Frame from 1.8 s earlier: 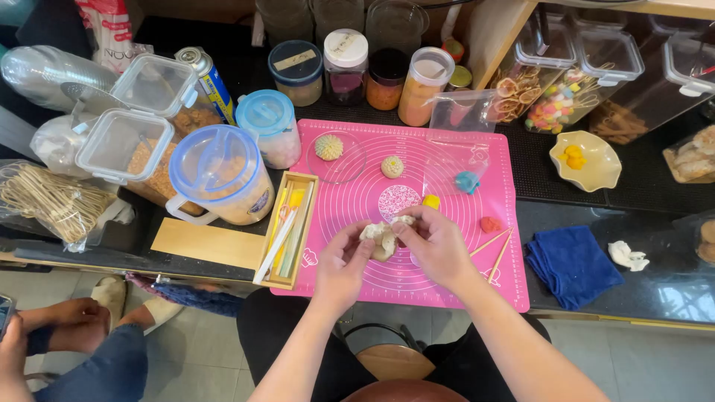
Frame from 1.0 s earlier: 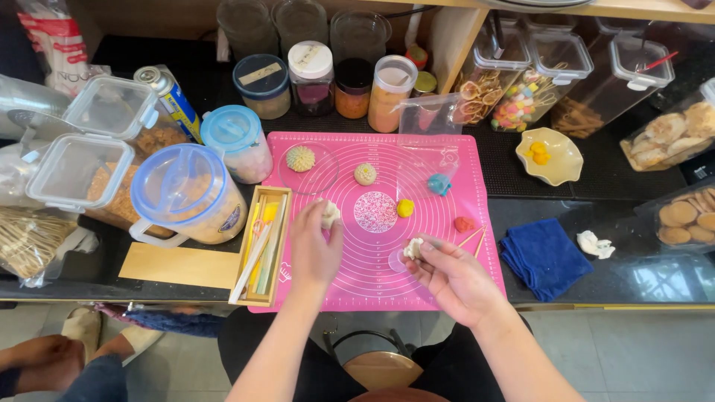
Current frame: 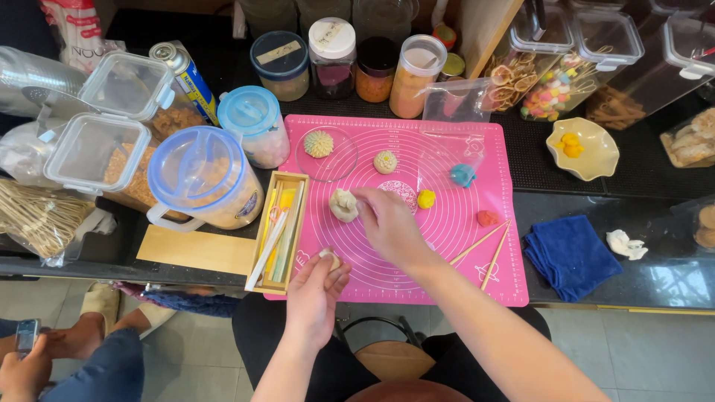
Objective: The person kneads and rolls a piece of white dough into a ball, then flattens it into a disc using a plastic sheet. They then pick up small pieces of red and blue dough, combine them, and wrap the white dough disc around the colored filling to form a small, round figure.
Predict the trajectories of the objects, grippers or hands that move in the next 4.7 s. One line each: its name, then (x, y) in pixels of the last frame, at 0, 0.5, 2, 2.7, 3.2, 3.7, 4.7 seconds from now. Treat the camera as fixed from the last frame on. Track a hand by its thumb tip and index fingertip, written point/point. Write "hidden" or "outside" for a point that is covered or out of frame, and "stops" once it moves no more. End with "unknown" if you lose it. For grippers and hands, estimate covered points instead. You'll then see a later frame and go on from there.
large white dough lump: (343, 204) (342, 214) (356, 220) stops
small white dough piece: (328, 259) (326, 242) (381, 225) (398, 258) (369, 269) (384, 268) hidden
small clear plastic cup: (418, 256) (418, 256) (418, 256) (418, 256) (418, 256) (446, 234) (454, 229)
left hand: (329, 257)/(333, 249) (330, 244)/(333, 235) (383, 231)/(377, 215) (393, 250)/(404, 242) (369, 261)/(375, 255) (382, 265)/(387, 253) (369, 246)/(396, 211)
right hand: (359, 205)/(351, 194) (356, 210)/(350, 200) (391, 224)/(390, 209) (398, 266)/(401, 254) (403, 264)/(416, 231) (438, 237)/(433, 235) (360, 302)/(348, 240)

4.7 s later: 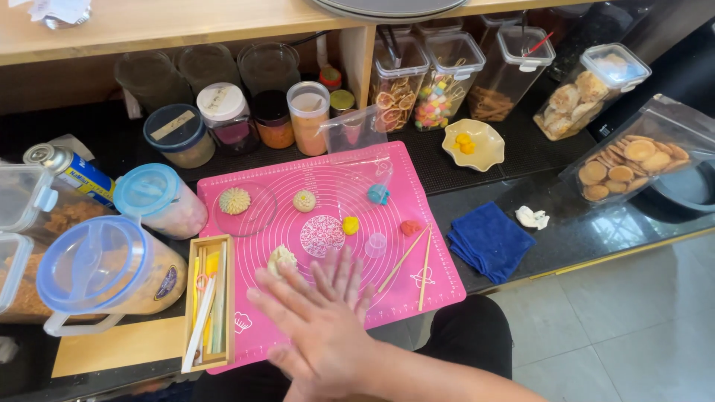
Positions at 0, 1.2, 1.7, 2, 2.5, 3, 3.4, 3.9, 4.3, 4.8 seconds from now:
small white dough piece: hidden (356, 284) (365, 305) (344, 279) (346, 282) (349, 294) (351, 286) (348, 289) (356, 282) (357, 281)
left hand: (287, 288)/(308, 246) (329, 281)/(334, 255) (348, 291)/(352, 276) (348, 286)/(349, 267) (348, 294)/(350, 270) (352, 295)/(356, 281) (357, 292)/(354, 274) (350, 285)/(356, 273) (353, 300)/(352, 267) (355, 288)/(352, 272)
right hand: (269, 350)/(252, 291) (354, 295)/(353, 277) (372, 297)/(355, 277) (353, 283)/(342, 265) (355, 285)/(350, 274) (356, 304)/(351, 275) (361, 288)/(353, 282) (358, 297)/(352, 275) (361, 287)/(357, 273) (354, 293)/(355, 272)

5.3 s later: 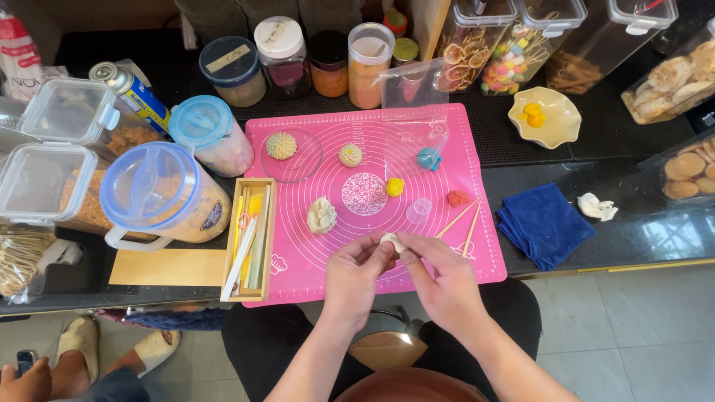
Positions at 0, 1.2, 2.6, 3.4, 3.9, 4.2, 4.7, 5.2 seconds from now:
left hand: (391, 245)/(391, 236) (393, 246)/(391, 229) (401, 240)/(394, 226) (392, 247)/(395, 222) (394, 233)/(400, 223) (403, 241)/(394, 213) (403, 239)/(407, 226) (405, 250)/(406, 231)
right hand: (405, 257)/(398, 236) (409, 255)/(398, 240) (415, 249)/(401, 236) (407, 247)/(408, 224) (409, 249)/(400, 235) (413, 248)/(420, 225) (420, 249)/(409, 232) (422, 253)/(404, 231)

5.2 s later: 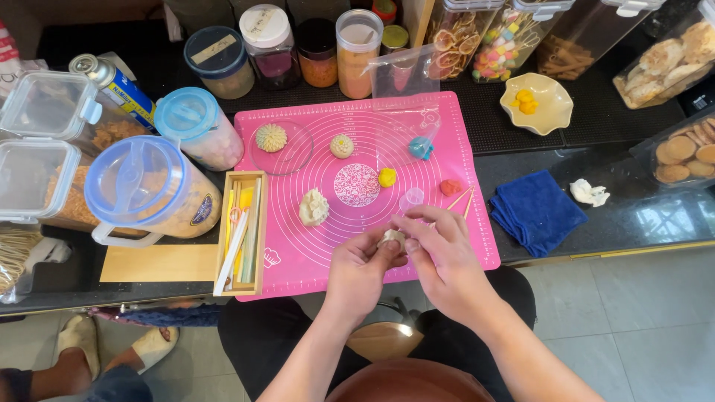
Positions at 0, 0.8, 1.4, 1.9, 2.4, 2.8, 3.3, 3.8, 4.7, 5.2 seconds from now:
small white dough piece: (392, 239) (399, 231) hidden hidden hidden (377, 265) hidden hidden hidden (358, 295)
left hand: (396, 241)/(397, 222) (395, 245)/(396, 213) (396, 242)/(418, 237) (360, 240)/(385, 216) (328, 245)/(372, 214) (362, 243)/(375, 241) (323, 243)/(363, 214) (331, 244)/(368, 208) (330, 239)/(356, 205) (340, 268)/(355, 274)
right hand: (412, 243)/(394, 222) (400, 235)/(406, 225) (391, 232)/(379, 198) (355, 250)/(352, 202) (358, 268)/(353, 210) (376, 240)/(365, 231) (325, 290)/(318, 231) (315, 324)/(293, 269) (305, 348)/(277, 291) (377, 195)/(388, 195)

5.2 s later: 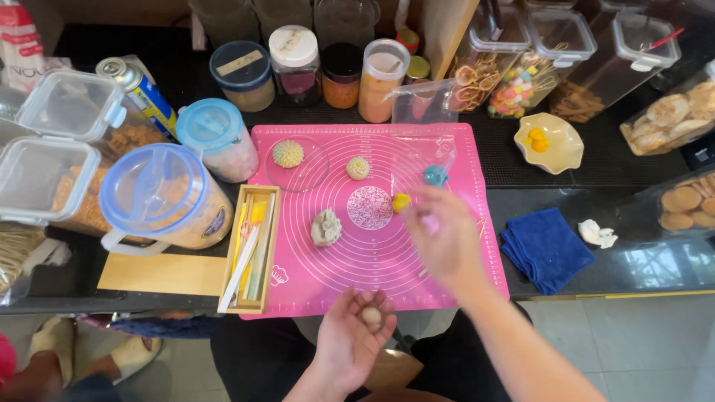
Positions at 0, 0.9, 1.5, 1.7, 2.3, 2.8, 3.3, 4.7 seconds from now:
small white dough piece: (371, 317) (312, 283) (373, 273) (381, 266) (389, 263) (389, 264) (389, 264) hidden
clear plastic sheet: (423, 132) (431, 199) (383, 239) (383, 239) (390, 239) (395, 242) (384, 265) (376, 272)
left hand: (353, 288)/(368, 295) (319, 289)/(315, 267) (381, 285)/(374, 259) (391, 279)/(382, 256) (393, 278)/(387, 254) (391, 279)/(380, 264) (371, 292)/(341, 257) (362, 298)/(368, 291)
right hand: (400, 217)/(411, 218) (463, 247)/(461, 244) (413, 309)/(408, 296) (419, 294)/(419, 276) (408, 199)/(419, 191) (436, 231)/(435, 211) (412, 296)/(410, 260) (378, 230)/(374, 222)

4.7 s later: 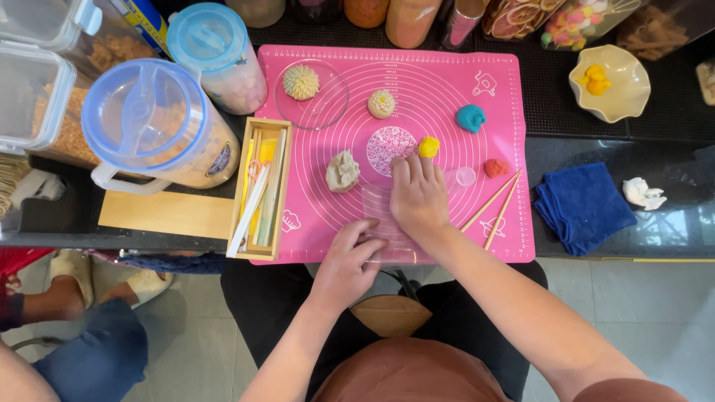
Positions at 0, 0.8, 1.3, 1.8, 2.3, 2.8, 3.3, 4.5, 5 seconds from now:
small clear plastic cup: (461, 178) (461, 178) (483, 180) (487, 188) stops
left hand: (378, 250)/(385, 244) (380, 251)/(385, 244) (381, 250)/(386, 245) (378, 251)/(382, 246) (379, 248)/(381, 245) (379, 250)/(383, 246) (380, 250)/(383, 246) (381, 249)/(384, 244) (382, 225)/(384, 210)
right hand: (399, 179)/(395, 170) (402, 176)/(396, 165) (412, 171)/(403, 162) (397, 164)/(389, 157) (403, 185)/(393, 174) (411, 171)/(405, 154) (369, 178)/(379, 150) (408, 177)/(419, 152) (423, 263)/(426, 224)

